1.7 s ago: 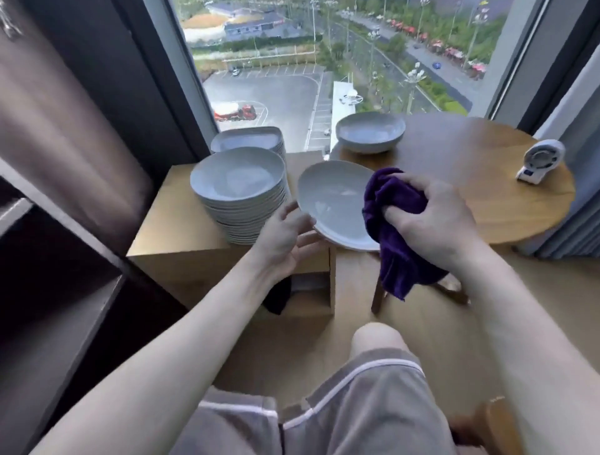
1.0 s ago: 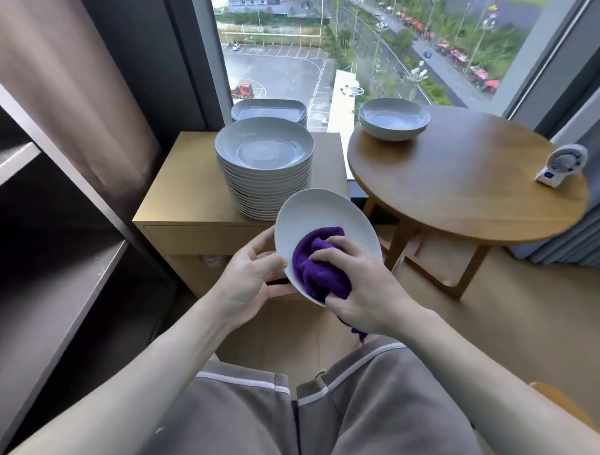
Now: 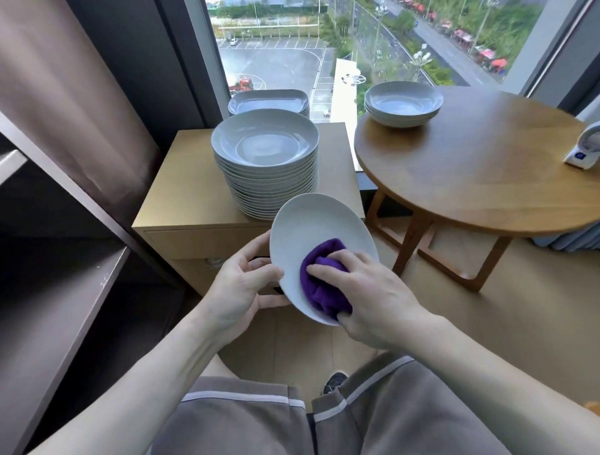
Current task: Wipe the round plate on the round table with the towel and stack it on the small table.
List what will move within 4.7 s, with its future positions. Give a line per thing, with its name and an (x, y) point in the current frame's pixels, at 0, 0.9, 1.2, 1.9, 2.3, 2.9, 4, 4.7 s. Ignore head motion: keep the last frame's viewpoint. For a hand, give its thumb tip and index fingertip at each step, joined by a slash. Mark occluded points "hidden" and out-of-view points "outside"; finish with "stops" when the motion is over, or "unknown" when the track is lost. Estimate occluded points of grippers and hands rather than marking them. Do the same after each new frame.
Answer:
purple towel: (324, 280) (343, 268) (313, 285) (331, 264) (328, 282) (324, 257) (328, 256) (323, 301)
round pale gray plate: (323, 258) (331, 263) (322, 258) (350, 283) (324, 261) (354, 276) (354, 280) (333, 247)
left hand: (284, 276)/(287, 232) (293, 281)/(291, 234) (283, 275)/(283, 232) (310, 295)/(319, 249) (295, 273)/(294, 232) (312, 290)/(316, 248) (315, 295)/(318, 252) (294, 276)/(296, 235)
right hand: (330, 313)/(308, 263) (340, 297)/(342, 234) (323, 332)/(302, 273) (325, 289)/(334, 223) (324, 303)/(316, 252) (323, 283)/(315, 235) (329, 282)/(328, 222) (313, 304)/(303, 255)

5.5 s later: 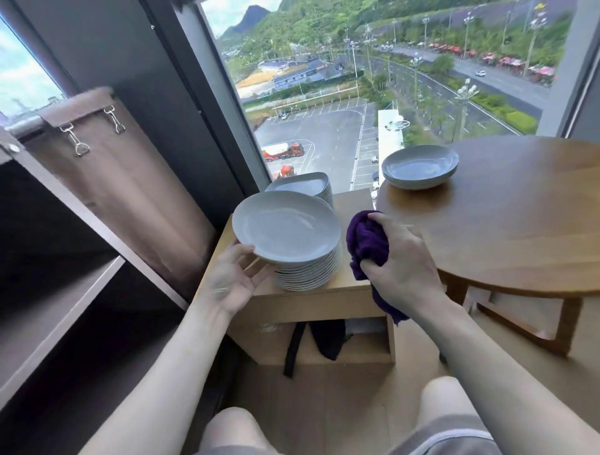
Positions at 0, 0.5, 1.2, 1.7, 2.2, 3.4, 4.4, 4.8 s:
purple towel: (369, 253) (373, 267) (381, 273) (443, 251) (479, 237) (493, 249) (337, 331) (329, 329)
round pale gray plate: (420, 163) (420, 163) (420, 163) (420, 163) (420, 163) (415, 187) (339, 314) (350, 328)
left hand: (258, 249)/(259, 233) (263, 233)/(259, 219) (269, 245)/(270, 235) (371, 215)/(378, 211) (414, 174)/(415, 188) (399, 202)/(398, 192) (308, 340)/(303, 296) (313, 349)/(314, 305)
right hand: (363, 260)/(369, 213) (367, 270)/(372, 227) (372, 274)/(380, 233) (435, 240)/(446, 206) (474, 231)/(489, 198) (486, 245)/(505, 205) (335, 356)/(332, 302) (329, 355)/(319, 315)

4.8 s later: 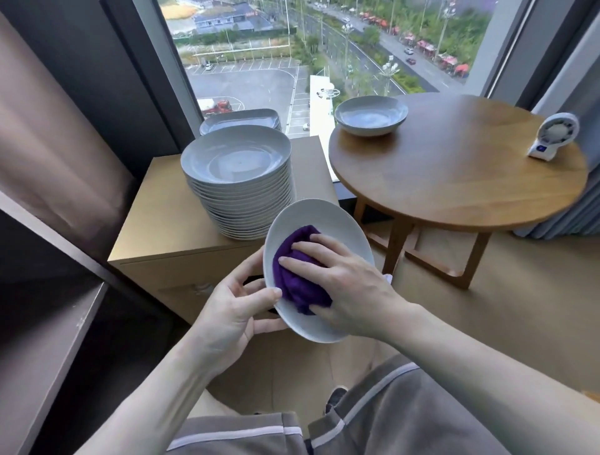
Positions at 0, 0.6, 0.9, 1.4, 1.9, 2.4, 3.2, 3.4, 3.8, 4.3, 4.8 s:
purple towel: (298, 272) (297, 294) (297, 276) (329, 258) (286, 311) (295, 272) (330, 271) (298, 308) (291, 287) (328, 265) (299, 275)
round pale gray plate: (319, 270) (295, 265) (332, 299) (316, 289) (302, 274) (329, 299) (304, 268) (292, 254) (321, 272) (316, 270) (319, 278)
left hand: (284, 293)/(278, 247) (269, 284)/(257, 243) (294, 298)/(292, 264) (275, 305)/(272, 256) (265, 290)/(266, 250) (281, 287)/(289, 257) (263, 281)/(264, 242) (252, 272)/(249, 233) (279, 279)/(282, 246) (281, 286)/(273, 243) (285, 293)/(281, 252)
right hand: (298, 299)/(286, 258) (304, 322)/(278, 278) (301, 301)/(286, 264) (331, 282)/(323, 243) (296, 339)/(271, 303) (300, 301)/(286, 258) (327, 287)/(323, 254) (300, 331)/(280, 291) (287, 311)/(279, 268) (326, 280)/(332, 238) (304, 300)/(293, 257)

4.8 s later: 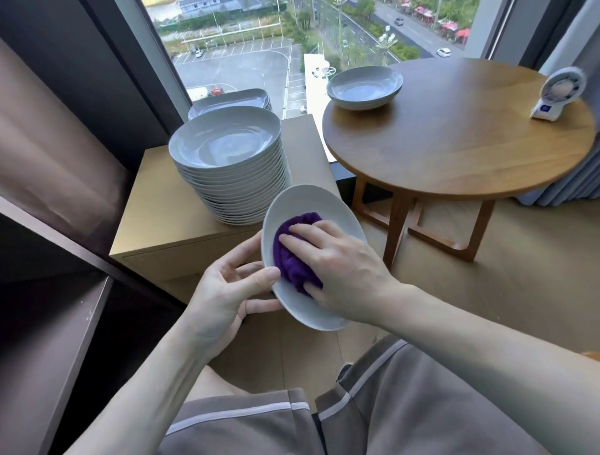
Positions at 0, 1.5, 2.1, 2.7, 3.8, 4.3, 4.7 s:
purple towel: (294, 254) (346, 205) (346, 207) (381, 189) (420, 153) (430, 144) (455, 133)
round pale gray plate: (315, 257) (220, 126) (223, 133) stops
round pale gray plate: (365, 84) (365, 84) (365, 84) (365, 84) (366, 81) (367, 79) (381, 79)
left hand: (279, 272)/(274, 233) (196, 138)/(195, 136) (197, 139)/(197, 147) (262, 173)/(260, 163) (358, 105)/(365, 104) (366, 80)/(364, 82) (365, 78)/(351, 87)
right hand: (300, 279)/(287, 236) (341, 211)/(338, 165) (341, 212)/(339, 165) (377, 183)/(377, 146) (423, 131)/(417, 116) (428, 129)/(425, 105) (456, 118)/(452, 84)

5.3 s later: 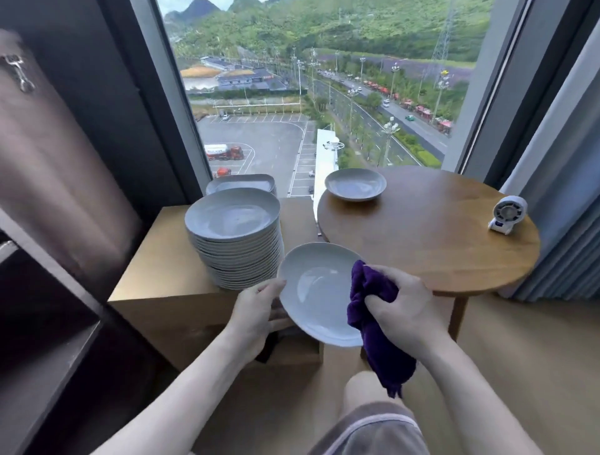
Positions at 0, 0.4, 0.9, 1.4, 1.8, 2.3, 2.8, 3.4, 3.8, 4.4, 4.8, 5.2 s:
purple towel: (375, 324) (282, 335) (262, 349) (293, 312) (265, 341) (303, 320) (262, 368) (290, 317) (289, 355) (280, 323) (300, 348) (271, 393)
round pale gray plate: (328, 294) (271, 330) (269, 337) (282, 354) (277, 358) (273, 349) (252, 332) (288, 363) (256, 337) (288, 360) (268, 341) (271, 324)
left hand: (284, 281)/(297, 284) (245, 344)/(241, 324) (241, 336)/(248, 320) (254, 347)/(258, 326) (247, 345)/(257, 324) (249, 345)/(250, 319) (219, 323)/(225, 310) (255, 351)/(260, 330) (226, 321)/(233, 311) (259, 353)/(265, 335) (236, 338)/(239, 319) (239, 339)/(242, 317)
right hand: (373, 304)/(357, 279) (279, 351)/(274, 314) (263, 380)/(249, 337) (293, 333)/(289, 294) (270, 372)/(256, 328) (303, 337)/(301, 303) (261, 398)/(248, 353) (287, 336)/(289, 299) (282, 358)/(279, 326) (276, 346)/(279, 308) (292, 344)/(300, 322) (254, 375)/(255, 355)

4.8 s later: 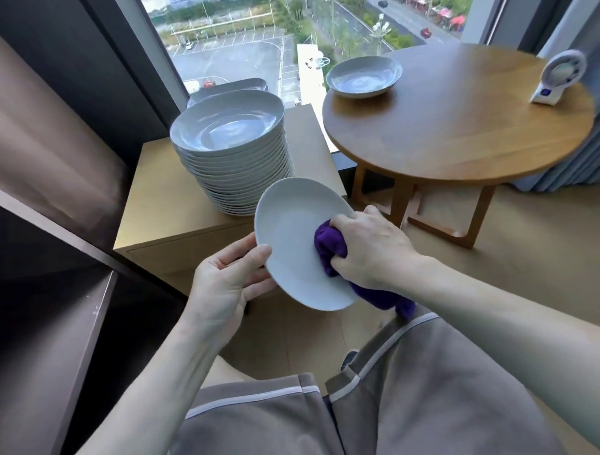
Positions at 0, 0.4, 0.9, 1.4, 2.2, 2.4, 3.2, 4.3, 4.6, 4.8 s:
purple towel: (337, 255) (318, 300) (313, 228) (336, 270) (356, 221) (369, 206) (364, 193) (390, 177) (426, 135) (444, 112)
round pale gray plate: (309, 244) (307, 226) (330, 255) (304, 251) (292, 237) (287, 222) (211, 111) (225, 114) stops
left hand: (269, 249)/(266, 232) (273, 250)/(269, 229) (284, 262)/(286, 245) (257, 240)/(258, 233) (247, 240)/(237, 231) (230, 230)/(227, 224) (188, 125)/(184, 135) (283, 130)/(279, 138) (365, 109)/(362, 116) (366, 99)/(367, 103)
right hand: (328, 252)/(333, 229) (297, 285)/(292, 267) (312, 254)/(307, 211) (319, 260)/(326, 237) (340, 213)/(335, 182) (359, 199)/(354, 166) (359, 192)/(355, 151) (383, 164)/(382, 131) (425, 120)/(413, 110) (442, 92)/(429, 89)

